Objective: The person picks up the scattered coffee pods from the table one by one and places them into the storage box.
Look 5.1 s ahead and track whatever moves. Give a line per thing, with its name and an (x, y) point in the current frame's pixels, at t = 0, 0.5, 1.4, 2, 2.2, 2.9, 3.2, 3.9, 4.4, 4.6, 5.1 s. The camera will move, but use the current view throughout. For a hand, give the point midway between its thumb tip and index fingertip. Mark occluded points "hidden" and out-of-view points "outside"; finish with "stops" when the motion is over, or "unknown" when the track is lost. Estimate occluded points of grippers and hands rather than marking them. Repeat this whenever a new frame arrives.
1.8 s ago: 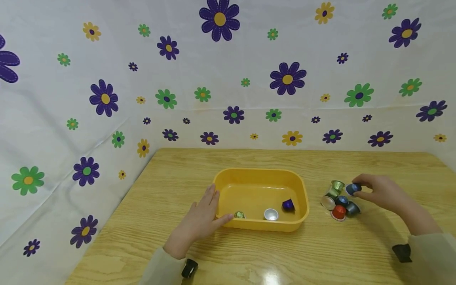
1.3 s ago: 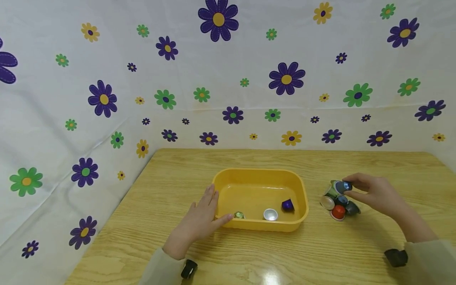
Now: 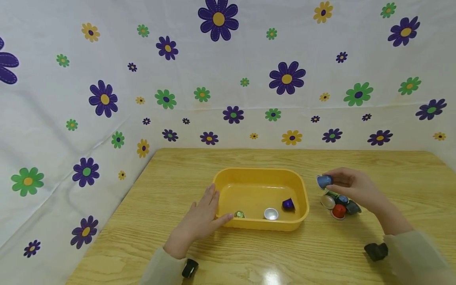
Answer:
blue coffee pod: (324, 181) (309, 180) (289, 178) (286, 182) (286, 182) (284, 196) stops
right hand: (311, 179) (297, 177) (279, 175) (276, 180) (276, 180) (276, 180) (277, 180) (293, 181) (308, 182) (312, 184) (322, 186)

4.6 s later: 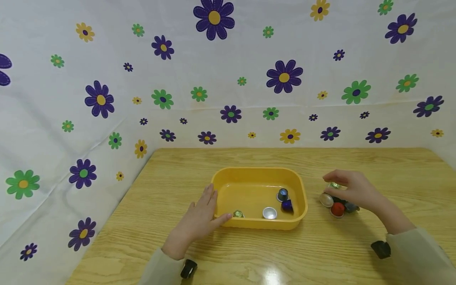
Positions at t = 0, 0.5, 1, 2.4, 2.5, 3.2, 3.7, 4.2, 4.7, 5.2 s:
right hand: (310, 183) (320, 185) (325, 189) (332, 197) (331, 197) stops

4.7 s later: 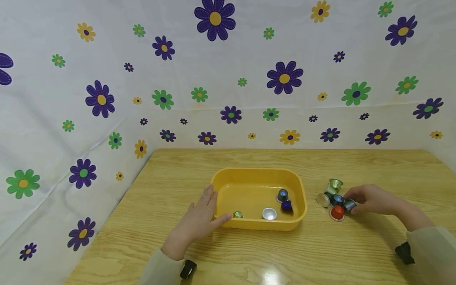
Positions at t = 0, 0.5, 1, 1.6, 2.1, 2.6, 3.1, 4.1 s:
gray-blue coffee pod: (350, 205) (350, 204) (349, 200) (350, 196) (349, 194) (347, 192) (340, 190) (324, 188)
right hand: (331, 203) (331, 201) (331, 198) (332, 193) (332, 191) (330, 190) (323, 187) (310, 185)

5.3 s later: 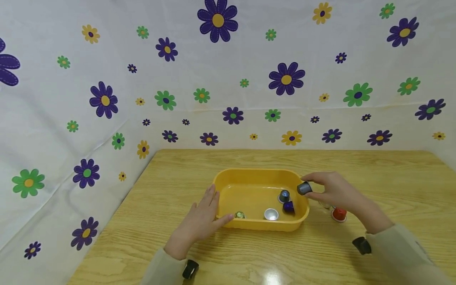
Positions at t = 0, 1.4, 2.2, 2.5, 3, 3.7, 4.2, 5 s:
gray-blue coffee pod: (304, 188) (278, 187) (273, 190) (272, 190) (270, 190) (270, 190) (269, 191) (266, 198)
right hand: (291, 185) (268, 185) (263, 187) stops

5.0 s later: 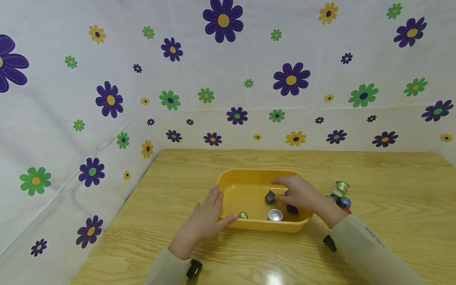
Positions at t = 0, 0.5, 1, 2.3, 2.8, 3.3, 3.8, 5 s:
right hand: (264, 188) (266, 190) (272, 189) (296, 192) (304, 192) (312, 192) (315, 194) (320, 199)

